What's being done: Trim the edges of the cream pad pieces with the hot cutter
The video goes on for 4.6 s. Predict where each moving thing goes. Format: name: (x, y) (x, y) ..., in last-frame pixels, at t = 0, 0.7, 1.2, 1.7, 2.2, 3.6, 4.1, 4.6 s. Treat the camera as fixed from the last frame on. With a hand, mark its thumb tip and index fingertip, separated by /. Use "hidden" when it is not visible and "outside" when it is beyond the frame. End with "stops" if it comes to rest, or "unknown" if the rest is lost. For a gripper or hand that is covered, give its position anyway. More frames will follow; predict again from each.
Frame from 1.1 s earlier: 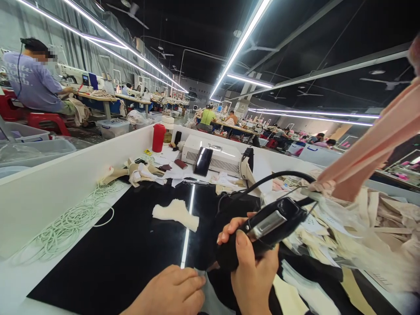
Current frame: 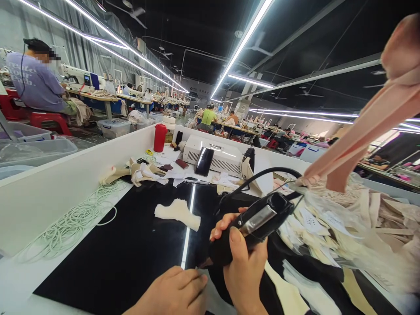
black handheld hot cutter: (251, 227) (322, 284) (323, 281) (335, 293) (333, 288) (240, 251) (240, 254) (238, 255)
thin translucent cream pad piece: (212, 297) (209, 295) (210, 296) (211, 296) (211, 296) (184, 299) (180, 303) (179, 307)
left hand: (208, 302)/(204, 295) outside/(208, 298) outside/(207, 299) outside/(207, 303) outside/(208, 297) (166, 305)/(171, 305) (166, 308)/(171, 308) outside/(173, 311)
right hand: (231, 221)/(241, 215) (295, 273)/(296, 255) (291, 268)/(296, 253) (302, 277)/(304, 260) (302, 272)/(302, 257) (217, 251)/(224, 232) (213, 256)/(221, 235) (212, 258)/(220, 235)

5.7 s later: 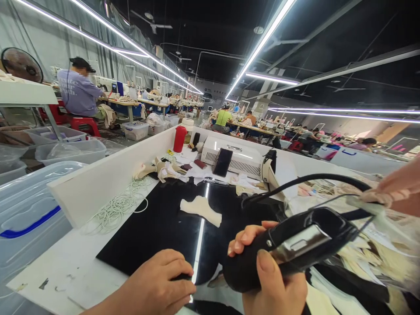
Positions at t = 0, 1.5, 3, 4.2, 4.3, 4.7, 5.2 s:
black handheld hot cutter: (287, 249) (281, 235) (274, 253) (319, 253) (314, 253) (304, 251) (313, 252)
thin translucent cream pad piece: (210, 291) (220, 277) (209, 283) (218, 272) (218, 274) (219, 281) (218, 273)
left hand: (192, 290)/(196, 295) outside/(227, 263) outside/(229, 266) (198, 250)/(205, 264) (203, 254)/(211, 266) (212, 314)/(229, 279) (205, 295)/(222, 266)
right hand: (260, 242)/(264, 229) (254, 230)/(262, 219) (255, 252)/(255, 231) (289, 246)/(292, 232) (287, 246)/(291, 233) (278, 244)/(285, 231) (283, 247)/(289, 233)

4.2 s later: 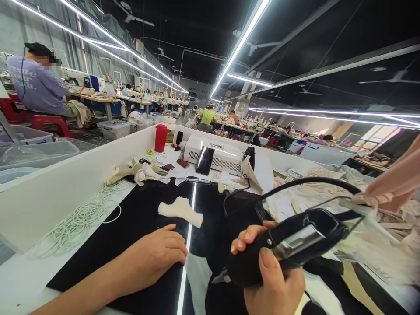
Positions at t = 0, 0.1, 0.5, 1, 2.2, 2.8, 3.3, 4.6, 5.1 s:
black handheld hot cutter: (286, 247) (283, 247) (274, 246) (282, 246) (280, 245) (279, 253) (290, 272) (291, 243) (279, 253)
thin translucent cream pad piece: (198, 277) (199, 278) (200, 285) (200, 276) (204, 272) (204, 274) (206, 278) (208, 285) (203, 290)
left hand: (178, 256)/(185, 270) (183, 260)/(191, 272) outside/(211, 281) (187, 303)/(204, 268) (189, 306)/(212, 279) (184, 311)/(212, 278) outside/(215, 279) (193, 289)/(202, 304) (193, 297)/(208, 295)
right hand: (261, 243)/(264, 228) (259, 243)/(263, 229) (251, 242)/(257, 228) (256, 245)/(261, 229) (254, 240)/(262, 229) (253, 249)/(259, 235) (268, 270)/(265, 246) (267, 234)/(274, 225) (253, 249)/(259, 235)

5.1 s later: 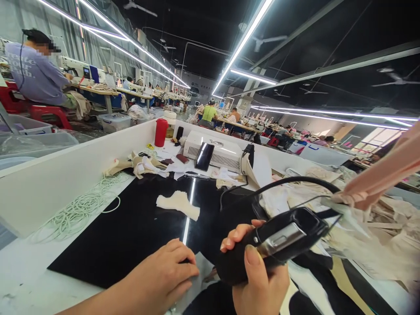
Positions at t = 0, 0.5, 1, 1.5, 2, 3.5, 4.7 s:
black handheld hot cutter: (270, 244) (278, 251) (277, 244) (274, 252) (273, 264) (278, 229) (301, 221)
thin translucent cream pad piece: (197, 278) (200, 277) (205, 268) (205, 268) (203, 267) (204, 264) (197, 263)
left hand: (188, 284)/(201, 283) (187, 281)/(200, 282) (186, 301)/(207, 284) (185, 311)/(207, 284) (186, 312)/(207, 287) (201, 290)/(214, 261) (194, 246)/(193, 252)
right hand: (247, 240)/(253, 227) (252, 248)/(258, 234) (254, 236)/(263, 227) (251, 246)/(254, 233) (254, 259)/(254, 238) (262, 219)/(270, 215) (254, 245)/(255, 241)

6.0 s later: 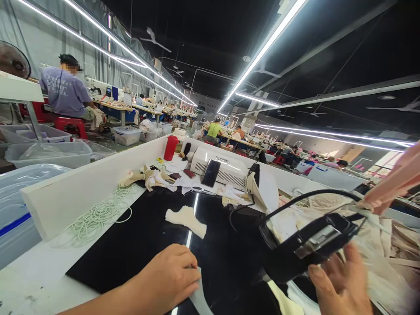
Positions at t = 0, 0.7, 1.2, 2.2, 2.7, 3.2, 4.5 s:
black handheld hot cutter: (310, 247) (261, 233) (251, 231) (367, 271) (367, 271) (367, 271) hidden
thin translucent cream pad piece: (198, 293) (199, 294) (200, 295) (192, 282) (190, 273) (188, 247) (187, 218)
left hand: (198, 282)/(199, 287) (198, 284)/(204, 288) (201, 283)/(204, 285) (182, 267)/(185, 270) (185, 261)/(187, 262) (189, 240)/(188, 235) (183, 216)/(188, 207)

